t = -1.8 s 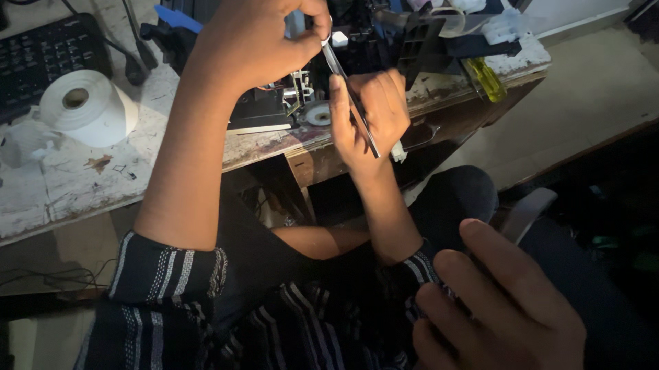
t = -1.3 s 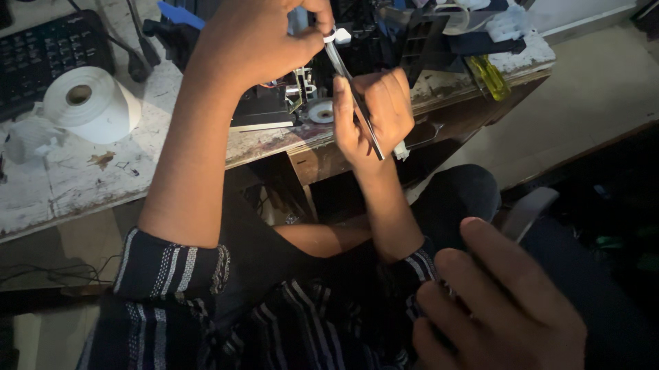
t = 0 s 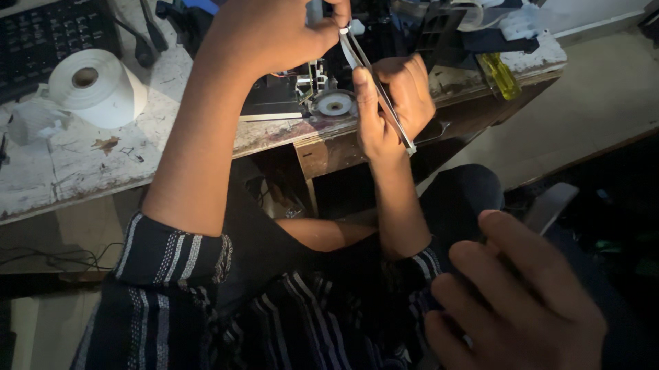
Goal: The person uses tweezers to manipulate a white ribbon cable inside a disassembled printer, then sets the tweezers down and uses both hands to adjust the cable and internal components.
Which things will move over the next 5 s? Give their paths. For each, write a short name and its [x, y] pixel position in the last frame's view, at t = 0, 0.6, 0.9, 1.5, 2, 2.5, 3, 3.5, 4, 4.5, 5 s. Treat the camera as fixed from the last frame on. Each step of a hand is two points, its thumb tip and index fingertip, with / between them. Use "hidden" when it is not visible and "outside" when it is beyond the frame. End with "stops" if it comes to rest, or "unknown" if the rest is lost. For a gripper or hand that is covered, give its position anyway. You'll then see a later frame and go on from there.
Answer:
metal tweezers: [380, 95] [382, 89] [381, 84] [383, 81] [382, 83] [382, 86] stops
left hand: [333, 23]/[335, 21] [334, 21]/[336, 16] [334, 22]/[332, 13] [336, 19]/[329, 17] [345, 11]/[323, 19] [341, 16]/[321, 35] [342, 16]/[314, 39] stops

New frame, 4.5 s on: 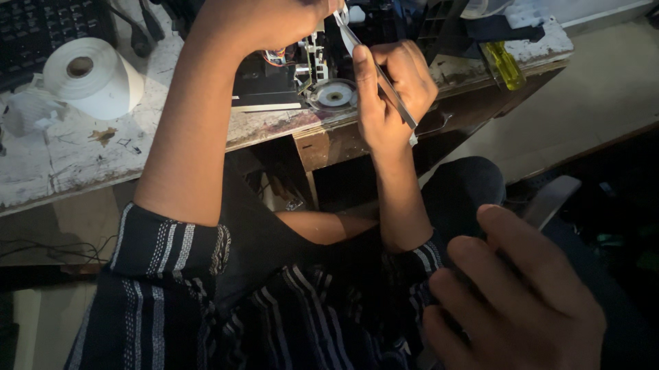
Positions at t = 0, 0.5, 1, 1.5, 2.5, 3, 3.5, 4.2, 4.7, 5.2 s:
metal tweezers: [379, 74] [381, 78] [377, 79] [376, 77] [376, 79] [376, 78] [366, 82] [367, 72] stops
white ribbon cable: [345, 31] [348, 32] [348, 32] [345, 32] [345, 33] [347, 33] [354, 13] stops
right hand: [360, 49]/[366, 68] [362, 52]/[368, 71] [360, 51]/[367, 70] [357, 50]/[368, 69] [356, 52]/[362, 67] [355, 50]/[362, 67] [350, 49]/[359, 68] [350, 41]/[359, 50] stops

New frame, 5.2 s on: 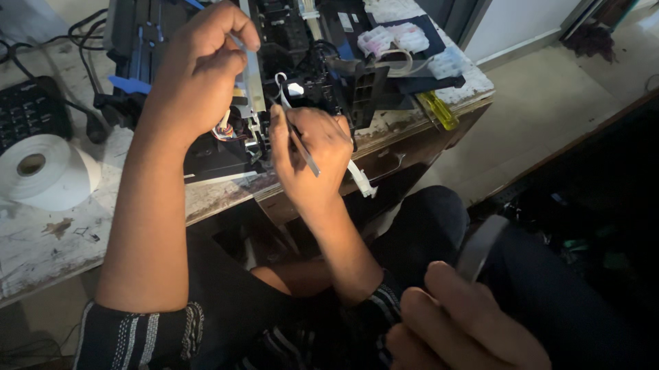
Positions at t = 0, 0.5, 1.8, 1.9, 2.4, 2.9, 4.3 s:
metal tweezers: [298, 139] [297, 141] [308, 130] [306, 129] [308, 129] [305, 140] [310, 129]
left hand: [238, 56]/[250, 45] [234, 57]/[249, 45] [237, 73]/[254, 62] [237, 73]/[254, 62] [244, 71]/[258, 66] [254, 82]/[264, 87] [254, 82]/[267, 86]
right hand: [275, 113]/[283, 121] [277, 119]/[287, 128] [276, 126]/[300, 121] [276, 124]/[297, 119] [278, 125]/[300, 122] [275, 126]/[298, 133] [286, 120]/[301, 123]

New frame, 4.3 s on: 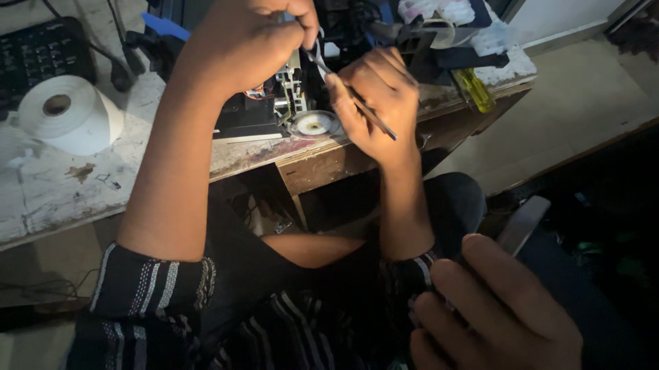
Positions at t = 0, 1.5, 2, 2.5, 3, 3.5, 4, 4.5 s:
metal tweezers: [352, 96] [363, 93] [366, 92] [359, 97] stops
white ribbon cable: [319, 51] [322, 60] [325, 63] [326, 60] stops
left hand: [297, 36]/[309, 43] [303, 34]/[309, 36] stops
right hand: [329, 82]/[343, 87] [339, 76]/[356, 84] [340, 73]/[356, 83] [336, 74]/[350, 86] stops

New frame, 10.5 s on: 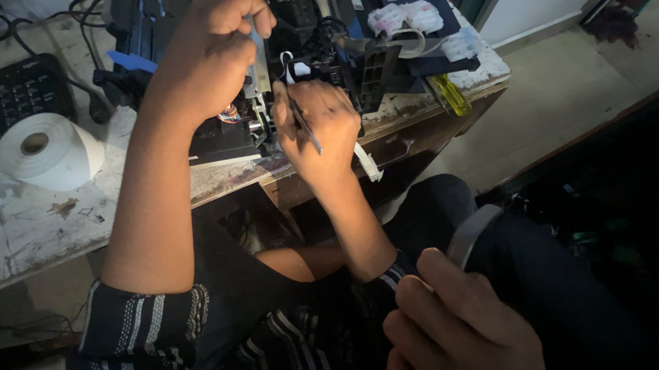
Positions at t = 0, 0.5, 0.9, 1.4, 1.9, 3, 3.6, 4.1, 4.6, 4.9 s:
metal tweezers: [300, 117] [300, 116] [302, 117] [300, 122] [327, 134] [301, 123] stops
left hand: [241, 49]/[260, 34] [242, 52]/[262, 31] [243, 52]/[261, 33] [244, 52]/[261, 34] [242, 49]/[264, 28] [241, 44]/[267, 20] [245, 44]/[270, 20] [247, 46]/[273, 24] [247, 42]/[278, 33] [249, 43]/[276, 34]
right hand: [278, 92]/[288, 96] [277, 91]/[287, 95] [277, 91]/[290, 96] [278, 99]/[294, 108] [305, 110]/[324, 123] [279, 99]/[293, 92] stops

